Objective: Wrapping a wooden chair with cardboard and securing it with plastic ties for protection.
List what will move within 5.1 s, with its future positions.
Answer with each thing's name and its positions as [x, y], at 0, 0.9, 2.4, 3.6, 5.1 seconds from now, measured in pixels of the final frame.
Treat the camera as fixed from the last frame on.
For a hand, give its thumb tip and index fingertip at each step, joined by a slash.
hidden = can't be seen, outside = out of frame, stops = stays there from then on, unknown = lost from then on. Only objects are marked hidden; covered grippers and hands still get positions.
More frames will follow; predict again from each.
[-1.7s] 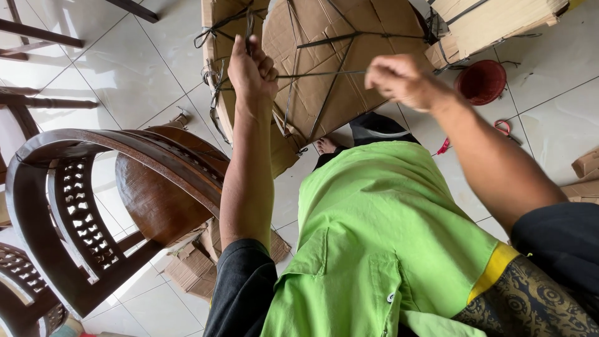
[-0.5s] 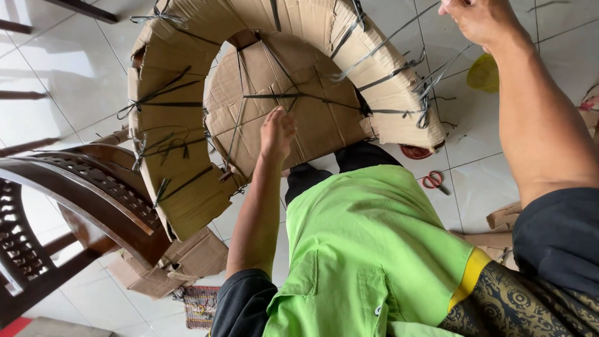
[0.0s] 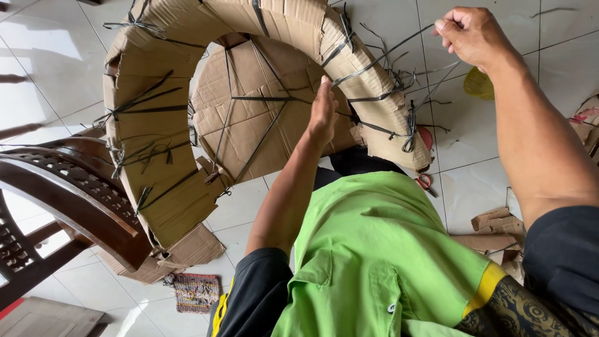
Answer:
thin gray plastic tie: [398, 46] [393, 73] [375, 51] [387, 53] [385, 41]
left hand: [325, 80]/[323, 80] [318, 64]/[332, 72] [366, 72]/[363, 57] [375, 56]/[374, 68] [395, 50]/[381, 71]
right hand: [440, 26]/[440, 39] [419, 56]/[414, 62] [380, 28]/[374, 40] [391, 43]/[386, 51] [395, 42]/[387, 31]

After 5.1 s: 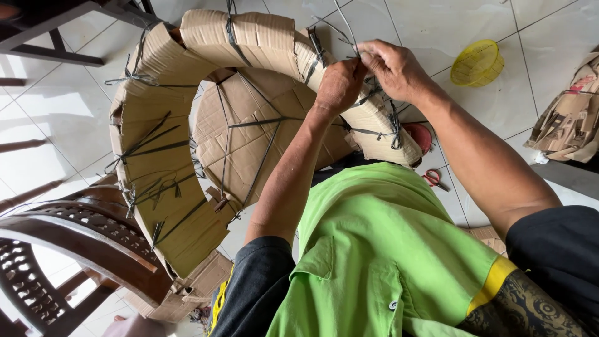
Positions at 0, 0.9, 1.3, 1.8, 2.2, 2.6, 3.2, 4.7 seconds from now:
thin gray plastic tie: [358, 54] [350, 71] [353, 77] [359, 76] [350, 83] [351, 80] [352, 74] [358, 67]
left hand: [369, 61]/[361, 81] [346, 45]/[345, 66] [335, 57]/[333, 59] [362, 81]/[357, 84] [331, 102]/[326, 113] [316, 82]/[323, 93] [334, 30]/[337, 41] [355, 65]/[357, 80]
right hand: [365, 55]/[358, 46] [351, 75]/[361, 83] [367, 80]/[356, 79] [358, 78]/[359, 80] [363, 63]/[371, 68] [368, 61]/[370, 62] [355, 59]/[359, 66] unknown

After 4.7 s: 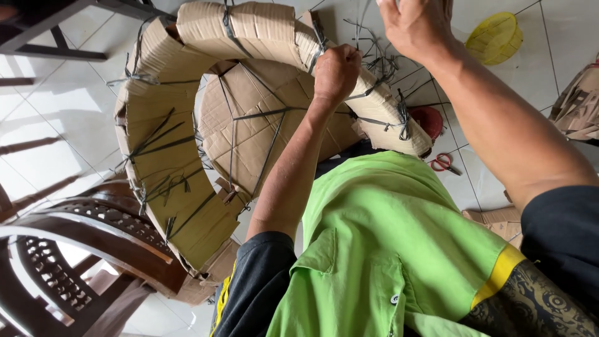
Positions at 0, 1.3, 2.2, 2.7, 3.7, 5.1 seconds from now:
cardboard-wrapped wooden chair: [247, 115] [247, 115] [247, 115] [247, 115] [247, 115] [255, 127]
left hand: [356, 53]/[359, 69] [353, 63]/[347, 44] [360, 68]/[353, 54] [354, 64]/[352, 65] [297, 170]/[294, 175] [179, 226]/[167, 228]

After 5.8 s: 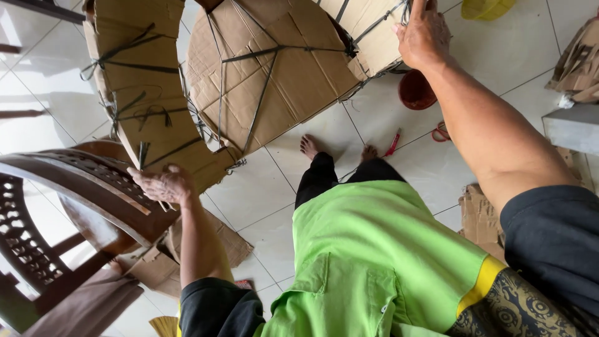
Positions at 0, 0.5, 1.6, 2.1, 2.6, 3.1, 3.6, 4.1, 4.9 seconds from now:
dark knotted plastic tie: hidden hidden [382, 68] [382, 68] [399, 62] [442, 41] [466, 21] outside [404, 17]
left hand: [168, 175]/[126, 172] [331, 153]/[320, 146] [332, 87]/[319, 76] [332, 86]/[318, 74] [333, 90]/[319, 78] [334, 91]/[321, 79] [322, 105]/[314, 93] [211, 184]/[187, 191] [148, 138]/[135, 150]
right hand: [395, 28]/outside [393, 30]/outside [413, 27]/[401, 30] [384, 77]/[394, 64] [400, 65]/[397, 68] [472, 44]/[464, 53] [486, 27]/[484, 17] [470, 8]/[456, 7] [398, 32]/[415, 25]

